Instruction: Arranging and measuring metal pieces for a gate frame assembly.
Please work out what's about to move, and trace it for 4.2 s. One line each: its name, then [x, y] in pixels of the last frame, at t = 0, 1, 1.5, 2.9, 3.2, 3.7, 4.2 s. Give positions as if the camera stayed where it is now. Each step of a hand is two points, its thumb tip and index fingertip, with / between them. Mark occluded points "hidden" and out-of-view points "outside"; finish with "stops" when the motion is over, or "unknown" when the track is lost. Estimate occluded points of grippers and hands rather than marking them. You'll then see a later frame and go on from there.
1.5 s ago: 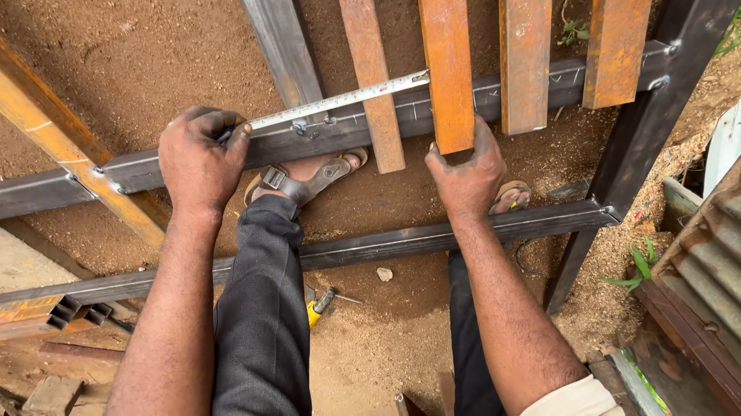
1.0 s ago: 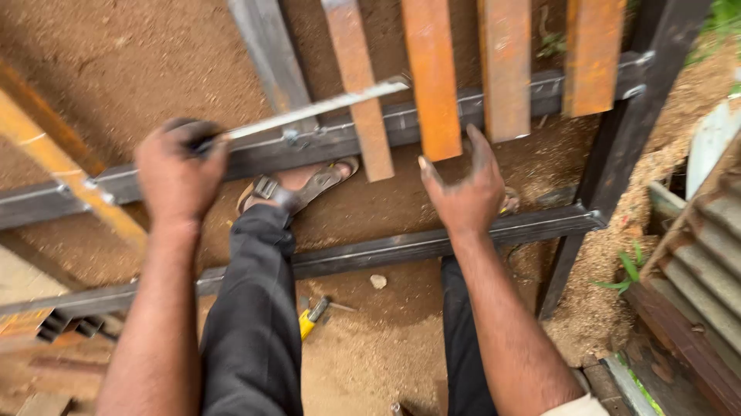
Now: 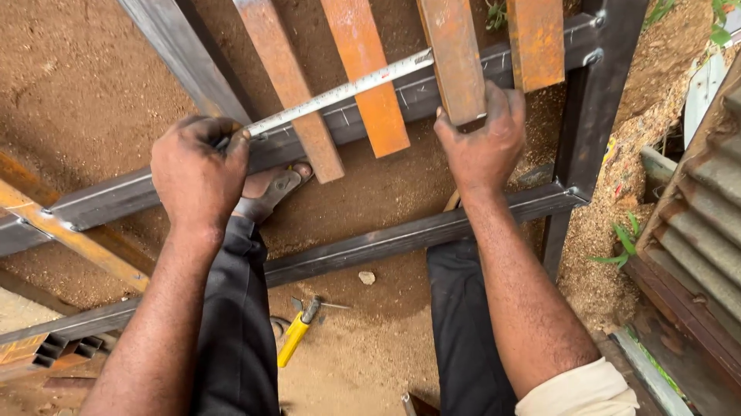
tape measure: [318, 103] [383, 88] [400, 77] [471, 70] [472, 73] [369, 252] [414, 262]
greyish rusty metal tube: [452, 46] outside stops
wide orange-brown rusty metal tube: [536, 35] [531, 21] [531, 25] outside stops
left hand: [242, 137]/[236, 133] [307, 116]/[297, 111] [324, 112]/[315, 108] [393, 103]/[378, 101] [392, 104]/[379, 103] [368, 329]/[355, 326] [397, 326]/[393, 323]
right hand: [441, 120]/[481, 92] [509, 106]/[566, 66] [505, 90]/[551, 58] [420, 310]/[428, 286] [418, 306]/[426, 282] [429, 286]/[434, 262] [447, 302]/[452, 280]

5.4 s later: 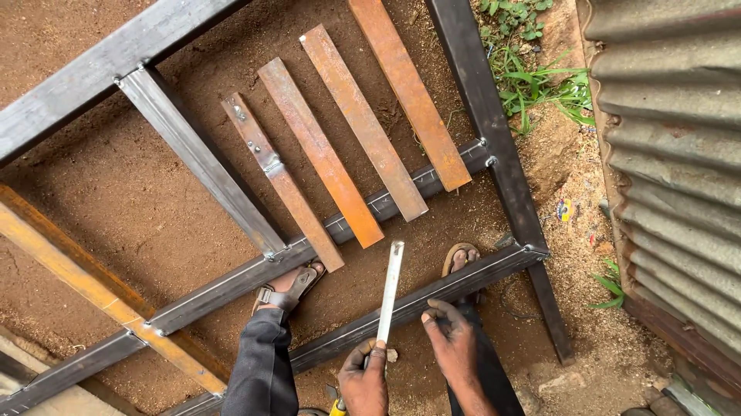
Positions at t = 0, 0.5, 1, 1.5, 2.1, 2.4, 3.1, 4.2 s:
tape measure: [388, 306] [385, 302] [391, 304] [384, 291] [371, 205] [370, 182] [372, 184] [388, 330]
left hand: [382, 346]/[380, 342] [378, 344]/[374, 339] [381, 345]/[379, 339] [361, 324]/[358, 325] [342, 224]/[330, 224] [341, 205]/[334, 203] [341, 204]/[335, 203] [379, 374]/[378, 372]
right hand: [426, 318]/[430, 304] [423, 319]/[428, 305] [420, 322]/[424, 307] [421, 326]/[422, 309] [429, 317]/[423, 304] [425, 310]/[425, 295] [414, 308]/[415, 298] [422, 315]/[418, 309]

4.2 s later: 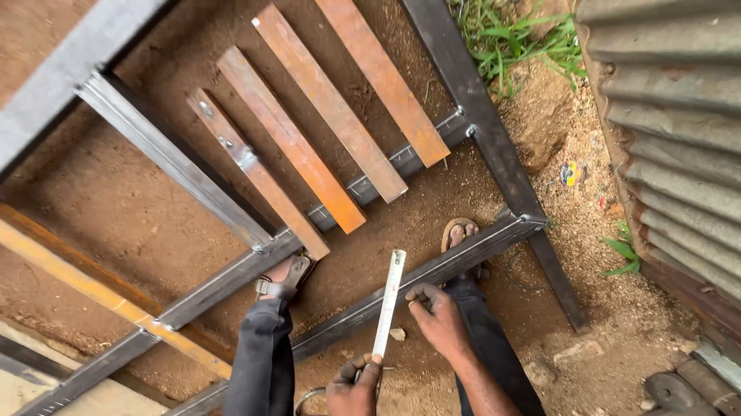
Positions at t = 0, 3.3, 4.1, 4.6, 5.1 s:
right hand: [413, 304]/[409, 298] outside outside outside outside

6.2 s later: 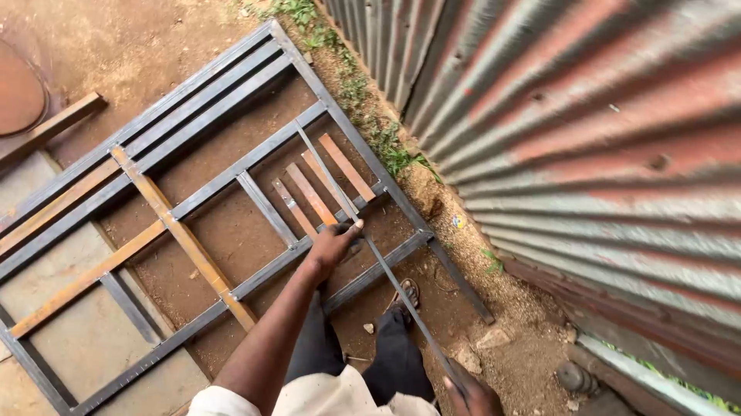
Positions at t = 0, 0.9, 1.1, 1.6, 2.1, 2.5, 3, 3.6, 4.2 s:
tape measure: hidden hidden hidden hidden hidden [354, 244] [354, 242] [341, 216] [319, 171]
thin grey metal rod: [380, 260] [336, 155] [340, 161] [337, 160] [335, 156] [334, 154] [333, 154] [344, 164] [349, 169]
left hand: [360, 223]/[363, 235] [354, 236]/[352, 244] [355, 238]/[354, 247] [358, 240]/[358, 247] [360, 239]/[360, 247] [360, 238]/[360, 243] [360, 237]/[360, 240] [341, 214]/[336, 209] [309, 179]/[306, 180]
right hand: [448, 380]/[451, 356] [382, 209]/[380, 198] [383, 216]/[383, 206] [379, 213]/[378, 201] [369, 204]/[368, 190] [366, 199]/[365, 186] [366, 200]/[366, 186] [354, 216]/[356, 215] [375, 205]/[379, 195]

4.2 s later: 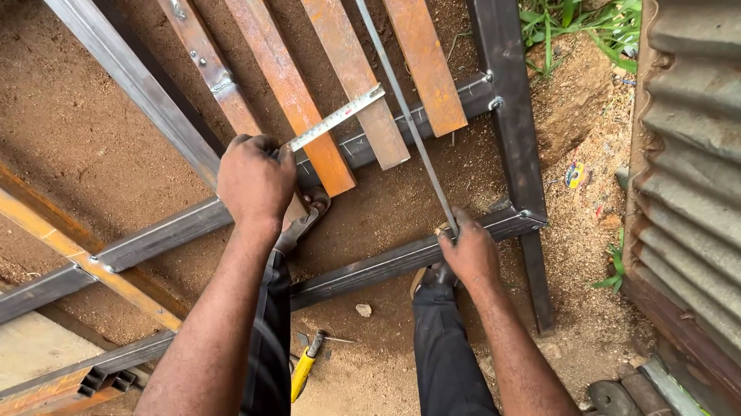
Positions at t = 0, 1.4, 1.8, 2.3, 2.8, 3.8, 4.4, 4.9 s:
tape measure: [322, 127] [348, 116] [351, 117] [352, 114] [344, 118] [398, 319] stops
thin grey metal rod: [408, 118] [403, 122] [408, 129] [409, 131] [410, 127] [410, 152] stops
left hand: [287, 151]/[277, 150] [308, 136]/[305, 138] [311, 136]/[307, 137] [311, 135]/[307, 137] [305, 149]/[295, 150] [375, 354]/[369, 349] [375, 359]/[372, 356] [375, 360]/[372, 356]
right hand: [440, 235]/[457, 205] [443, 234]/[451, 212] [445, 231]/[451, 215] [443, 232]/[448, 218] [439, 235]/[446, 215] [404, 353]/[416, 330] stops

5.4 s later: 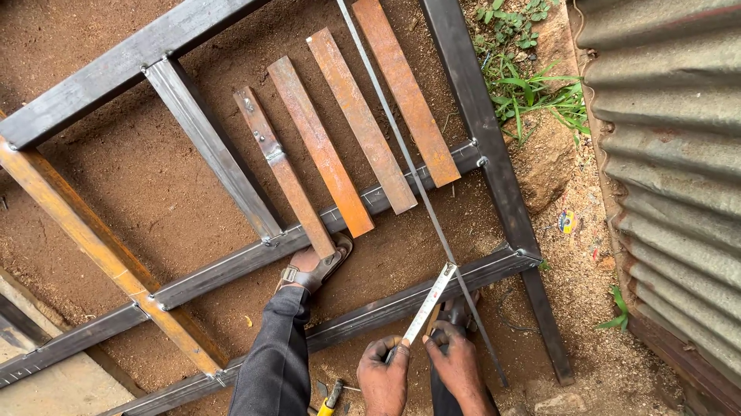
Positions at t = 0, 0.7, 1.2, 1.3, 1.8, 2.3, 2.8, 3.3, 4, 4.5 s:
thin grey metal rod: [417, 180] [417, 180] [417, 180] [417, 180] [417, 180] [422, 179] [411, 154] [436, 199] [535, 149] [530, 169]
right hand: [425, 341]/[436, 327] [424, 342]/[432, 328] [423, 341]/[434, 327] [423, 341]/[432, 328] [424, 343]/[433, 329] [456, 332]/[461, 328] [445, 255]/[452, 249] [495, 338]/[503, 329] [560, 269]/[564, 269] [552, 258]/[554, 256]

